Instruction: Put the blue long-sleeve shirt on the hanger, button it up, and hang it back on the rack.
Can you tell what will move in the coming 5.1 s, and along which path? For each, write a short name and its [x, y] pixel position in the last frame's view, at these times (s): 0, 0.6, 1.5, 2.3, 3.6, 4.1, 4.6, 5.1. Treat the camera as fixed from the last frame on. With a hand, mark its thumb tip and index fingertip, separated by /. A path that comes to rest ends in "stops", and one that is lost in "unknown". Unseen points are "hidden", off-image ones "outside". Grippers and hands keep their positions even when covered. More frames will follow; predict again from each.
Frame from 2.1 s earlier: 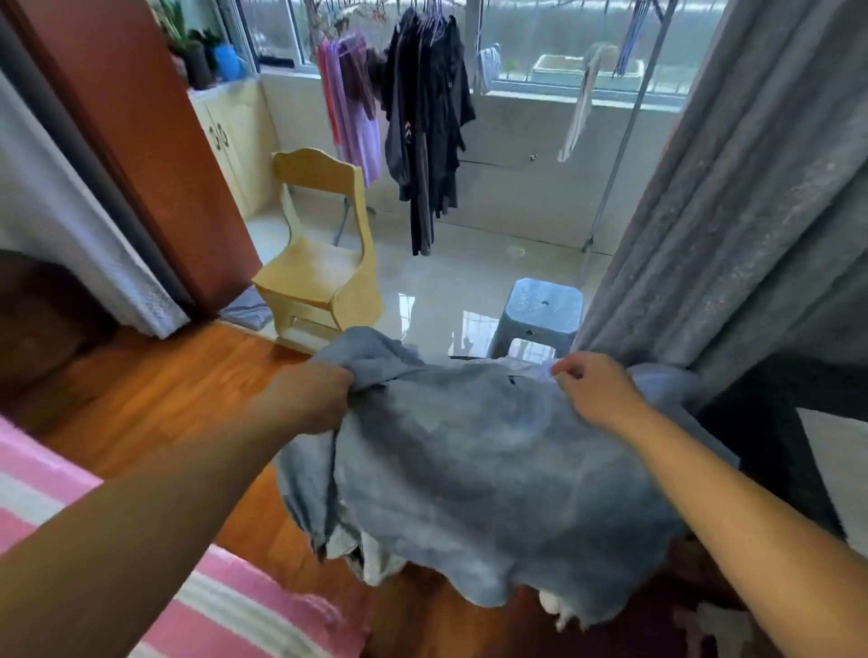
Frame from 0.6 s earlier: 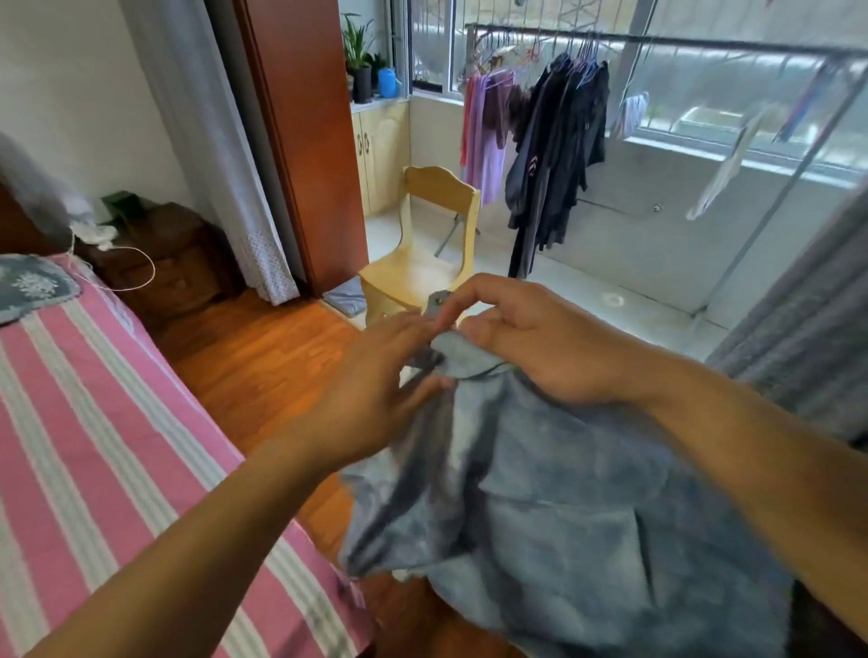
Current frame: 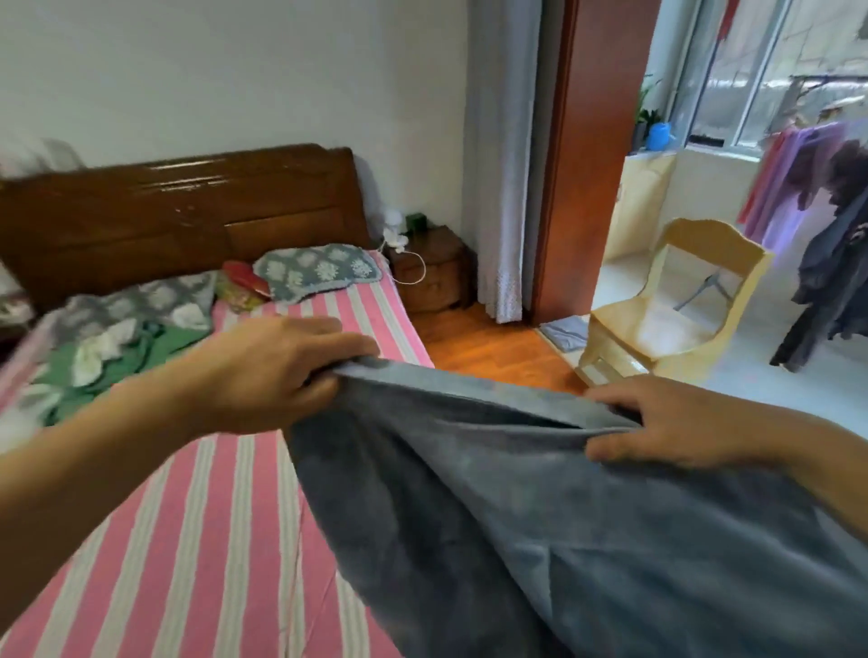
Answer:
blue long-sleeve shirt: [570, 529] outside outside outside [164, 624] [129, 626] [44, 643] outside
pink clothes hanger: hidden [318, 492] [318, 492] hidden [298, 500] [159, 539] [137, 558] [119, 557]
left hand: [350, 381]/[384, 354] outside outside outside [88, 641]/[91, 634] [6, 638]/[0, 637] outside outside
right hand: [572, 439]/[569, 433] [13, 164]/[46, 193] outside outside [287, 489]/[303, 485] [119, 519]/[135, 526] [101, 545]/[111, 551] [86, 540]/[93, 545]

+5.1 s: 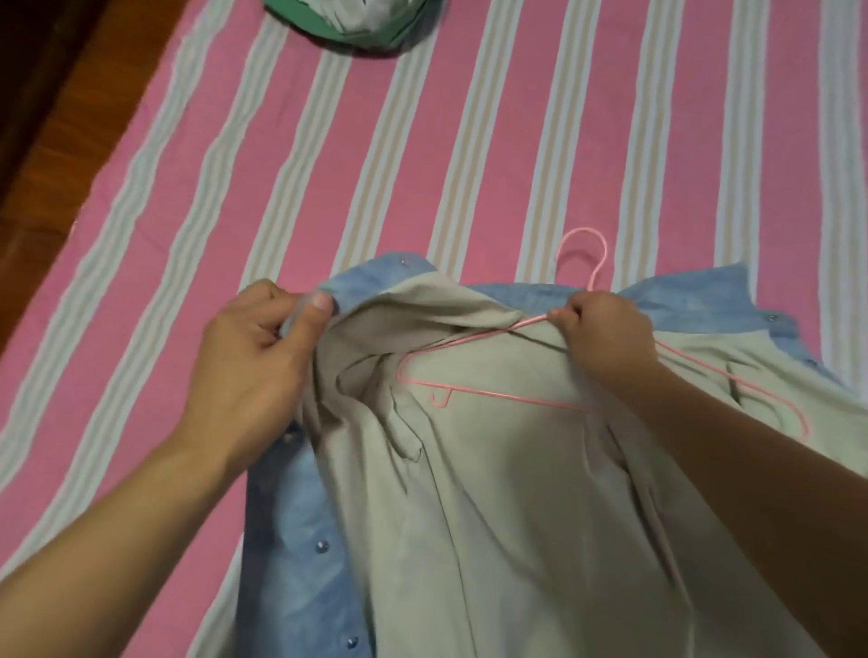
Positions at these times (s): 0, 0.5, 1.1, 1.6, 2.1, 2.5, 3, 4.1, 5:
blue long-sleeve shirt: [515, 488] [566, 501] [621, 498] [678, 442] [614, 487] [662, 551] [586, 512] [618, 557] [678, 590]
pink clothes hanger: [590, 360] [571, 352] [582, 355] [690, 168] [673, 291] stops
left hand: [313, 289]/[325, 338] [432, 329]/[429, 309] [532, 331]/[522, 328] [595, 151]/[575, 159] [549, 494]/[542, 429] [522, 469]/[526, 416] [617, 628]/[596, 603] outside outside
right hand: [557, 305]/[572, 327] [704, 316]/[679, 297] [843, 303]/[865, 312] outside [858, 509]/outside outside/[791, 565] outside outside outside

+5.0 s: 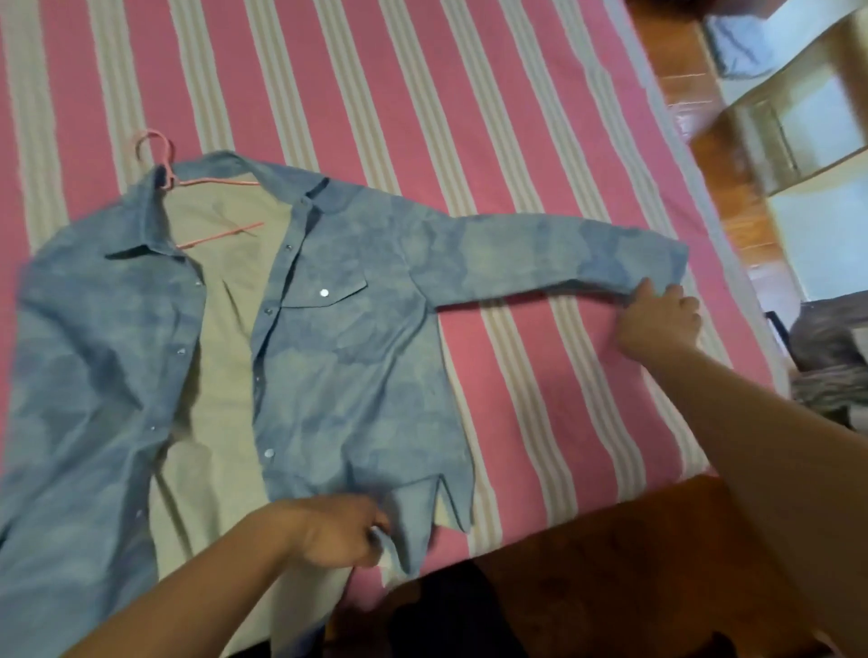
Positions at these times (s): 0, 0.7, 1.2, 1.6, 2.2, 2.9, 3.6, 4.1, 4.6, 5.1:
blue long-sleeve shirt: [264, 393] [260, 406] [271, 403] [270, 399] [252, 344] [224, 353] [235, 359] [242, 359] [257, 358] [267, 360]
left hand: [377, 555]/[382, 560] [80, 586]/[79, 604] [149, 518]/[118, 492] [231, 463]/[231, 466] [190, 224]/[179, 230] [196, 248]/[196, 253] [211, 257]/[197, 267] [192, 242]/[195, 258] [185, 281]/[189, 273] [226, 272]/[219, 281]
right hand: [636, 322]/[651, 293] [490, 449]/[500, 448] [341, 374]/[346, 355] [327, 323]/[335, 307] [266, 201]/[274, 220] [209, 251]/[203, 245] [242, 287]/[207, 246] [246, 282]/[203, 242] [264, 313]/[279, 275] [260, 258]/[258, 255]

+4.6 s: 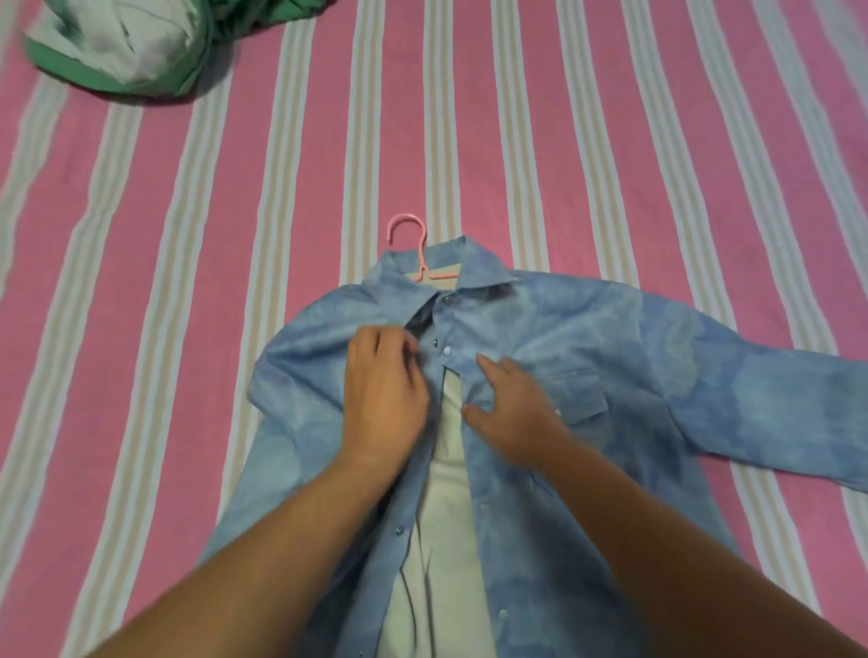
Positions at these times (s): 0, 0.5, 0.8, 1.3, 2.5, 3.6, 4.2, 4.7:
blue long-sleeve shirt: [454, 468] [458, 468] [457, 475] [458, 492] [457, 494] [464, 494] [454, 448] [459, 483]
left hand: [403, 360]/[411, 353] [429, 347]/[415, 353] [439, 361]/[410, 365] [421, 405]/[408, 418] [440, 386]/[447, 391] [427, 382]/[428, 404] [432, 451]/[421, 420] [426, 431]/[412, 421]
right hand: [464, 406]/[481, 359] [481, 344]/[478, 340] [489, 358]/[482, 359] [478, 358]/[477, 374] [471, 369]/[464, 383] [473, 319]/[446, 317] [474, 243]/[461, 249] [442, 437]/[464, 393]

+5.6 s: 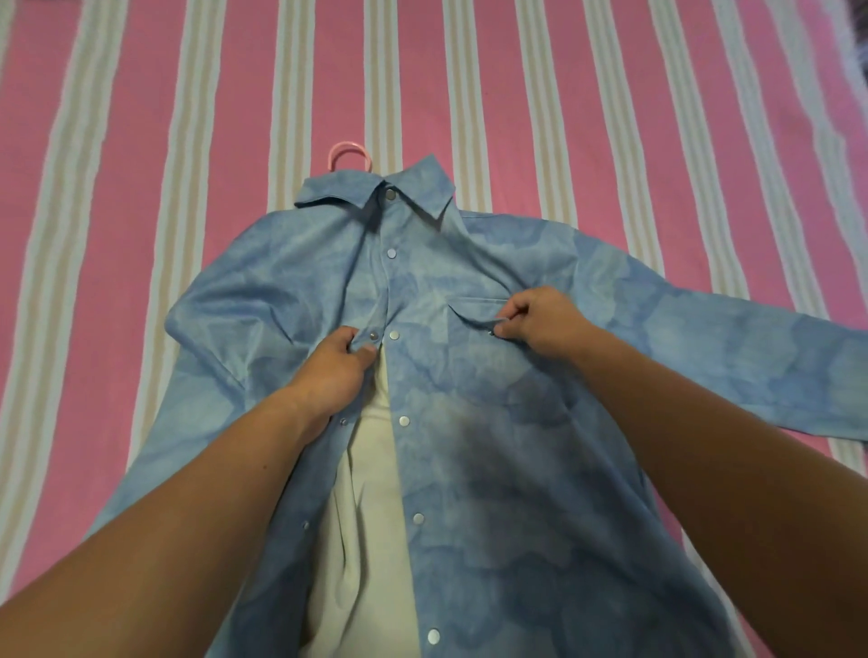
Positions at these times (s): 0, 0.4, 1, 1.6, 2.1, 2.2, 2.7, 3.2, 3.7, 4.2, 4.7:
blue long-sleeve shirt: [407, 421] [405, 420] [393, 421] [409, 423] [408, 424] [407, 426] [410, 427] [413, 430] [401, 387] [428, 333] [428, 359]
pink clothes hanger: [353, 157] [353, 157] [353, 157] [353, 157] [353, 157] [353, 157] [353, 157] [353, 157] [366, 173] [467, 107] [444, 136]
left hand: [374, 342]/[380, 344] [373, 346]/[380, 342] [364, 327]/[371, 346] [399, 356]/[408, 369] [402, 361]/[414, 366] [402, 360]/[415, 363] [410, 348]/[401, 366] [402, 343]/[386, 376] [216, 314]/[190, 289] [199, 285]/[170, 283] outside
right hand: [496, 330]/[501, 326] [499, 341]/[497, 349] [392, 356]/[406, 335] [433, 335]/[428, 327] [416, 361]/[406, 354] [414, 364]/[406, 345] [436, 404]/[401, 361] [440, 392]/[412, 352] [464, 212]/[470, 203] [501, 167]/[518, 122] [402, 433]/[447, 365]

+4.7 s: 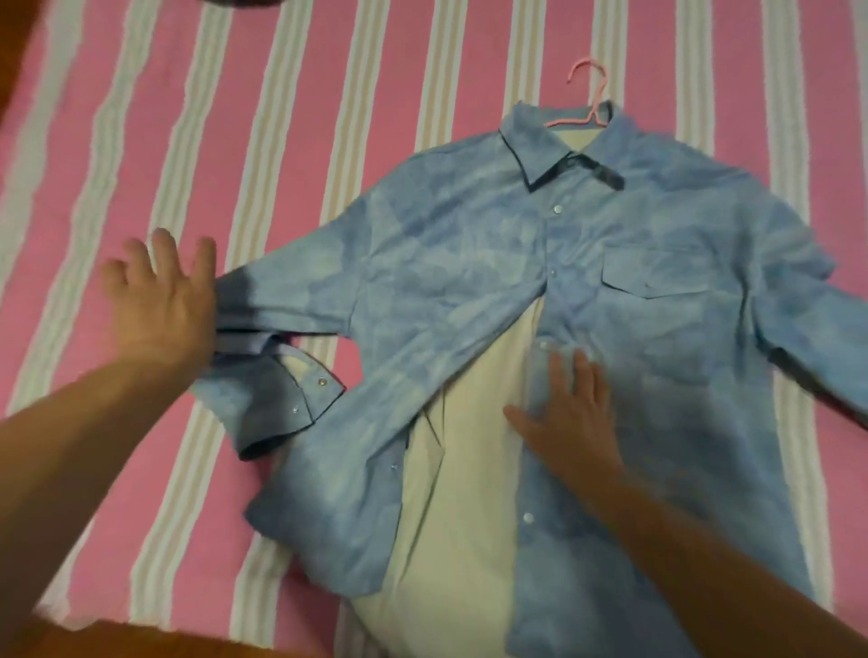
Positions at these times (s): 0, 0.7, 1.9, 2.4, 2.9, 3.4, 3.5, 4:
blue long-sleeve shirt: [542, 346] [552, 379] [572, 485] [535, 538] [510, 530] [529, 515] [536, 505] [509, 523]
left hand: [187, 312]/[187, 258] [310, 549]/[319, 536] [291, 637]/outside [486, 524]/[493, 521] [497, 529]/[510, 493] [526, 510]/[500, 475] [520, 500]/[499, 468] [505, 506]/[500, 526]
right hand: [508, 408]/[555, 354] [542, 574]/[558, 494] outside/[819, 651] [548, 543]/[555, 522] [544, 552]/[538, 531] [540, 529]/[536, 544] [543, 518]/[544, 531] [524, 524]/[518, 536]

